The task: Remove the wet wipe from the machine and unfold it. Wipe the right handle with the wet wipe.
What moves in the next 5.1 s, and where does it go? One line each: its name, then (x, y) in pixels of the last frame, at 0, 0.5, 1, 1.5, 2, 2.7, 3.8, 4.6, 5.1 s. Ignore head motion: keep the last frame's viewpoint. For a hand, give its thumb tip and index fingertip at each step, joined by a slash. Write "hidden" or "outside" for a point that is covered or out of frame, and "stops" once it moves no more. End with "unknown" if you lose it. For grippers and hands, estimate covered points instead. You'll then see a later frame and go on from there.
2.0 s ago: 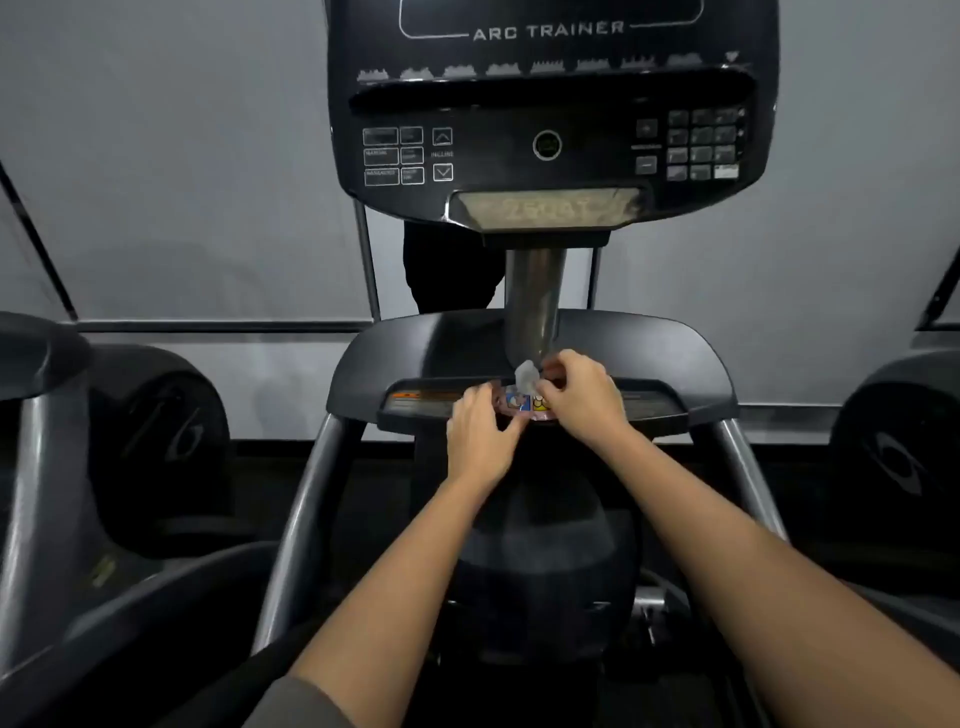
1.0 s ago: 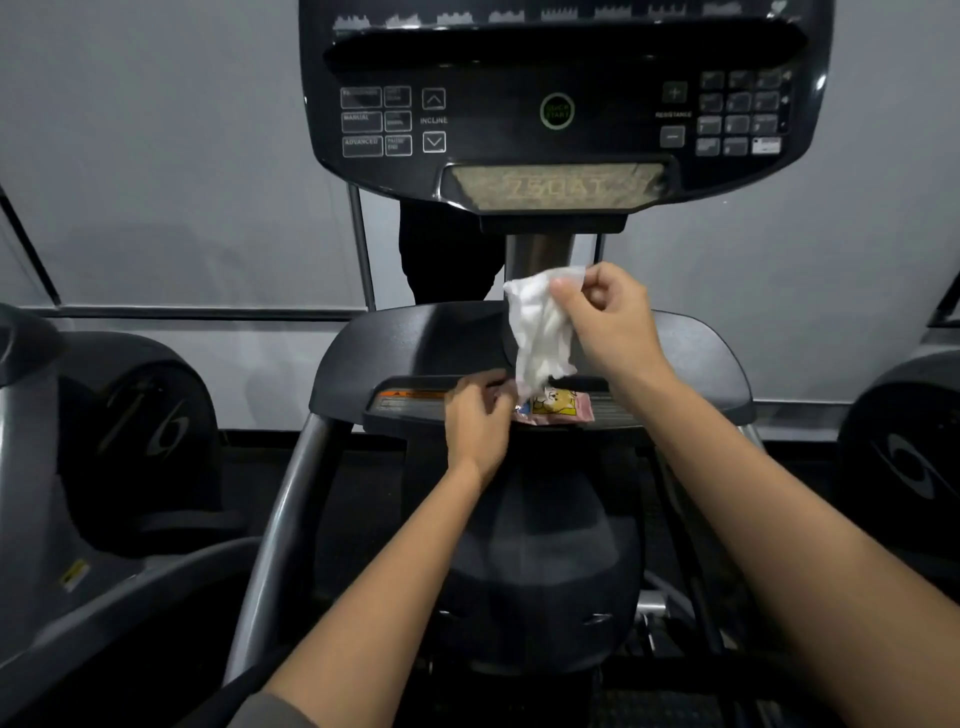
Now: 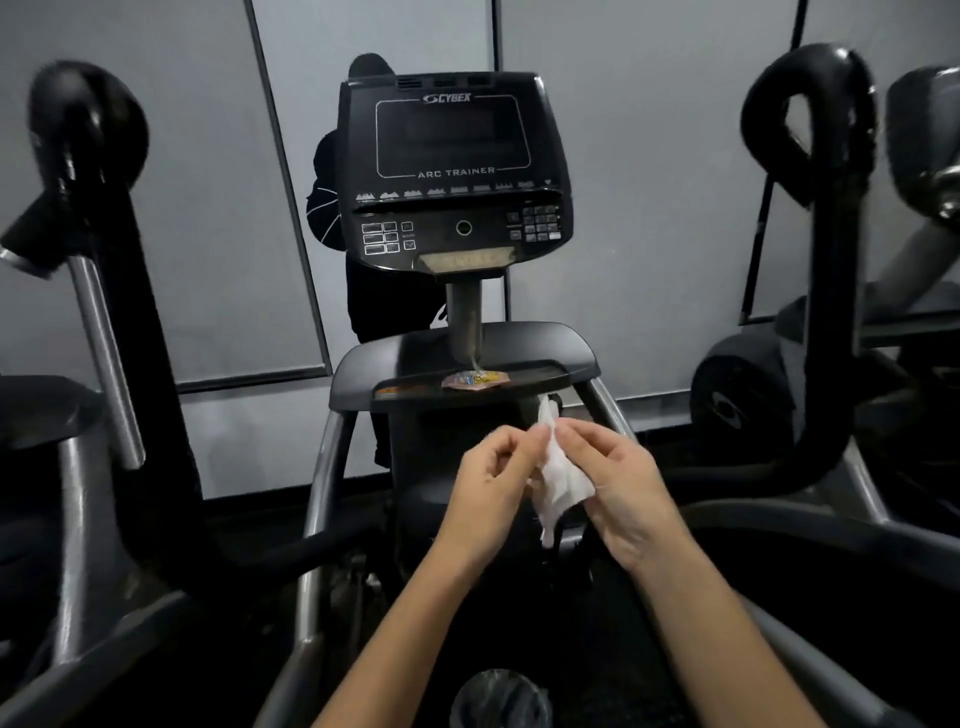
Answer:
white wet wipe: (558, 473) (656, 524) (848, 562) (943, 411) outside (838, 228) (803, 154) (816, 190) (787, 68)
left hand: (556, 429)/(551, 459) (598, 473)/(616, 488) (886, 430)/(891, 453) (959, 317)/outside outside (883, 183)/(850, 185) (871, 180)/(855, 188) stops
right hand: (554, 428)/(542, 422) (715, 530)/(699, 456) (869, 483)/(867, 469) outside outside/(927, 308) (877, 195)/(850, 197) (816, 201)/(814, 154) (846, 210)/(832, 179) (779, 126)/(762, 112)

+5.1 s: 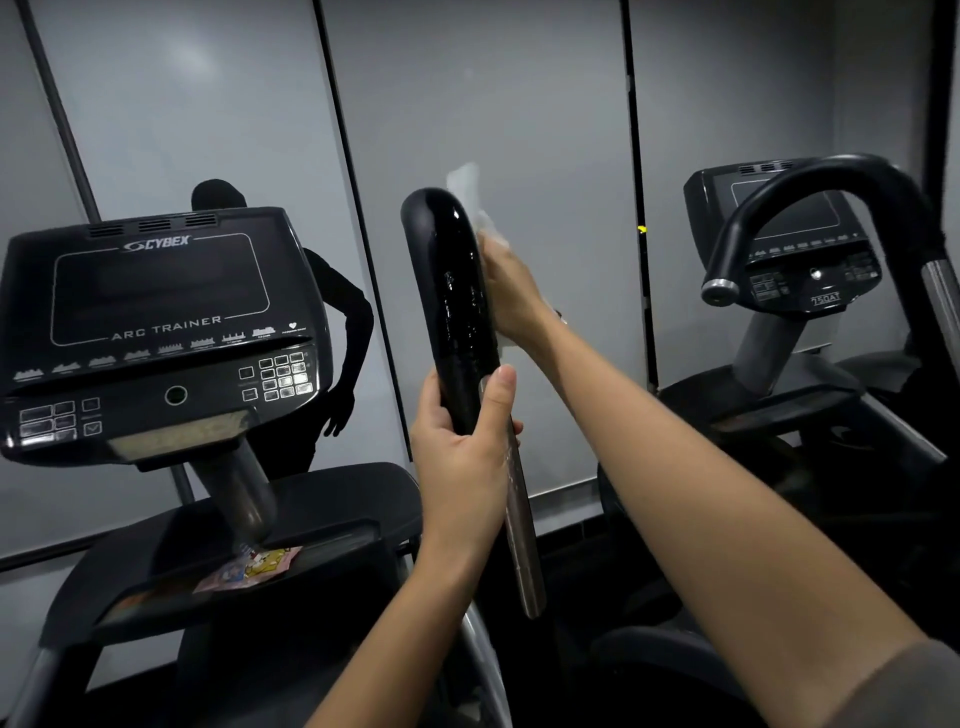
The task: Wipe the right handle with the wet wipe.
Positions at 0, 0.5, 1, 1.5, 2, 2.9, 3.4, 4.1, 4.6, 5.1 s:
white wet wipe: (471, 203) (584, 311) (511, 268) (568, 296) (423, 380) (458, 333) (388, 194) (392, 239) (404, 170) (436, 176)
left hand: (504, 367)/(501, 370) (508, 365)/(502, 372) (506, 365)/(500, 368) (499, 359)/(487, 353) (361, 324)/(430, 326) (464, 287)/(471, 260) (395, 224)/(421, 209) (393, 227)/(429, 222) (415, 177)/(430, 189) (416, 187)/(468, 210)
right hand: (477, 266)/(469, 248) (614, 287)/(580, 292) (513, 334)/(485, 289) (565, 258)/(542, 265) (395, 310)/(371, 321) (420, 261)/(440, 240) (415, 263)/(440, 244) (416, 264)/(442, 237) (417, 267)/(444, 240) (407, 263)/(476, 242)

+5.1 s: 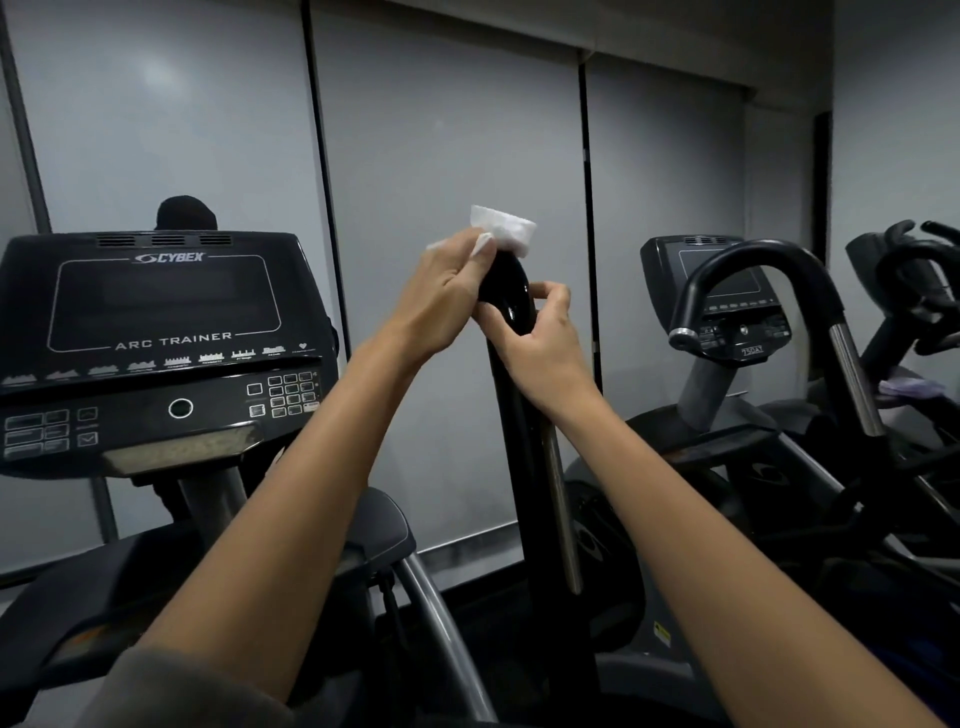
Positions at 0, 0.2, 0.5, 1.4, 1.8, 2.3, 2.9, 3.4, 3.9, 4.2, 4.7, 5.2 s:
white wet wipe: (502, 231) (506, 246) (543, 261) (492, 282) (616, 294) (498, 295) (620, 393) (550, 327) (557, 375) (508, 237) (579, 361) (468, 314)
left hand: (489, 239)/(521, 259) (523, 264)/(541, 298) (549, 251)/(549, 239) (569, 439)/(555, 407) (577, 438)/(542, 409) (536, 443)/(547, 437) (586, 443)/(545, 414) (582, 444)/(541, 391) (585, 444)/(515, 378) (567, 449)/(530, 398) (583, 473)/(533, 422) (470, 469)/(504, 476)
right hand: (476, 297)/(522, 284) (490, 307)/(596, 241) (512, 274)/(520, 284) (518, 317)/(512, 254) (636, 276)/(611, 278) (514, 349)/(482, 341) (658, 368)/(614, 366) (551, 268)/(508, 313) (584, 314)/(519, 341) (484, 274)/(489, 248) (612, 322)/(513, 340) (494, 342)/(521, 246)

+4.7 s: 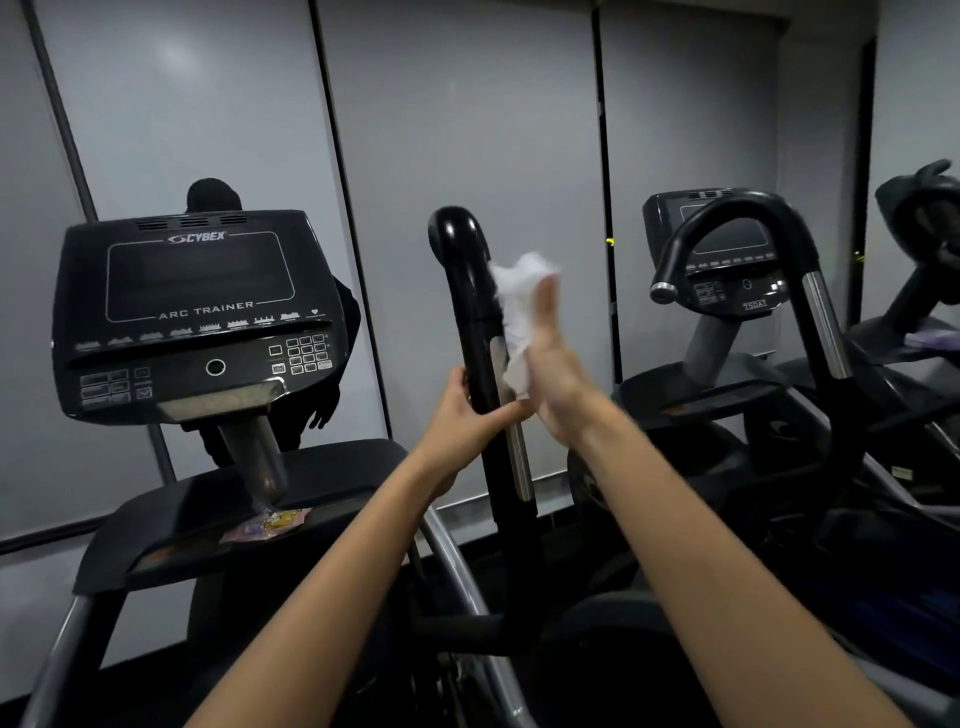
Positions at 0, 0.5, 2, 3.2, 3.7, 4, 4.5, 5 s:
white wet wipe: (519, 308) (436, 273) (475, 322) (508, 437) (523, 376) (539, 462) (531, 425) (566, 486)
left hand: (532, 403)/(497, 365) (443, 405)/(472, 410) (435, 413)/(465, 414) (498, 300)/(498, 318) (501, 313)/(509, 339) (500, 307)/(508, 331) (503, 311)/(511, 342) (501, 314)/(510, 339)
right hand: (536, 272)/(470, 293) (459, 297)/(478, 211) (469, 366)/(495, 361) (522, 372)/(499, 410) (488, 348)/(481, 380) (505, 432)/(496, 482) (492, 404)/(493, 420) (601, 437)/(573, 440)

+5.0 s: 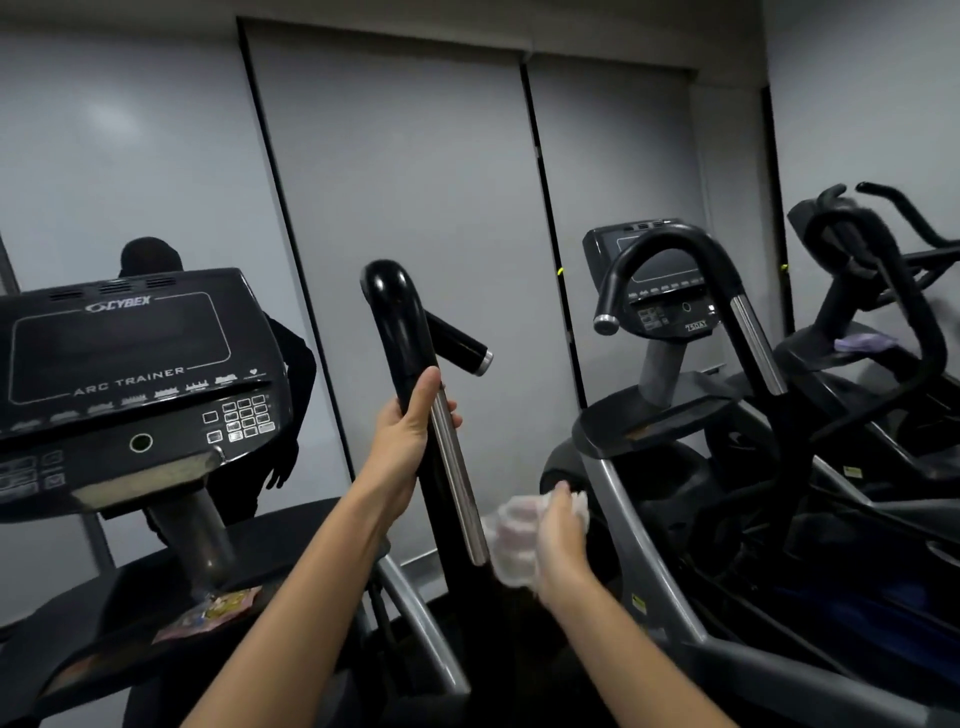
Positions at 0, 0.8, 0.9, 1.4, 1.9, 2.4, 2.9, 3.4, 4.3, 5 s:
white wet wipe: (525, 536) (482, 342) (504, 385) (480, 378) (475, 371) (438, 300) (467, 369) (446, 284) (390, 292) (314, 508)
left hand: (435, 367)/(450, 390) (433, 372)/(453, 384) (432, 371)/(452, 385) (433, 370)/(454, 384) (430, 373)/(453, 382) (429, 373)/(454, 393) (429, 372)/(453, 386) (426, 374)/(452, 384) (416, 356)/(444, 383) (300, 442)/(309, 454)
right hand: (555, 480)/(528, 485) (465, 359)/(461, 364) (512, 361)/(486, 375) (489, 369)/(472, 364) (488, 354)/(477, 365) (414, 320)/(405, 334) (492, 375)/(472, 337) (420, 277)/(414, 282) (413, 284)/(418, 334) (384, 315)/(404, 335)

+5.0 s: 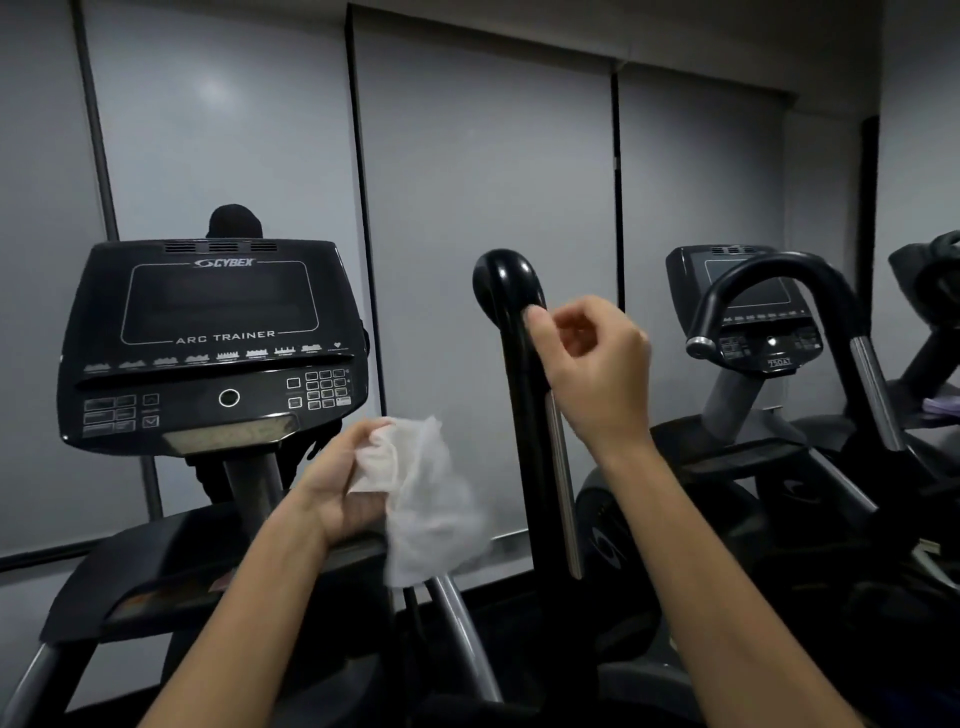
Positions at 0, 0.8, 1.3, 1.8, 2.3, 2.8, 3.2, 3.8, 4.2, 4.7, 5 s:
white wet wipe: (420, 492) (471, 256) (451, 308) (468, 265) (508, 315) (521, 265) (506, 314) (572, 434) (674, 441) (555, 347) (571, 461)
left hand: (409, 423)/(423, 437) (466, 256)/(500, 268) (420, 271)/(454, 282) (499, 248)/(522, 240) (550, 350)/(570, 334) (516, 290)/(537, 282) (529, 367)/(565, 331) (536, 348)/(578, 348) (489, 325)/(471, 330) (527, 300)/(536, 310) (527, 299)/(536, 315)
right hand: (527, 307)/(540, 330) (500, 387)/(519, 378) (500, 392)/(518, 381) (504, 392)/(525, 392) (498, 391)/(519, 382) (505, 398)/(530, 393) (505, 405)/(517, 392) (578, 386)/(546, 378) (678, 419)/(666, 406) (540, 361)/(541, 362) (549, 470)/(549, 480)

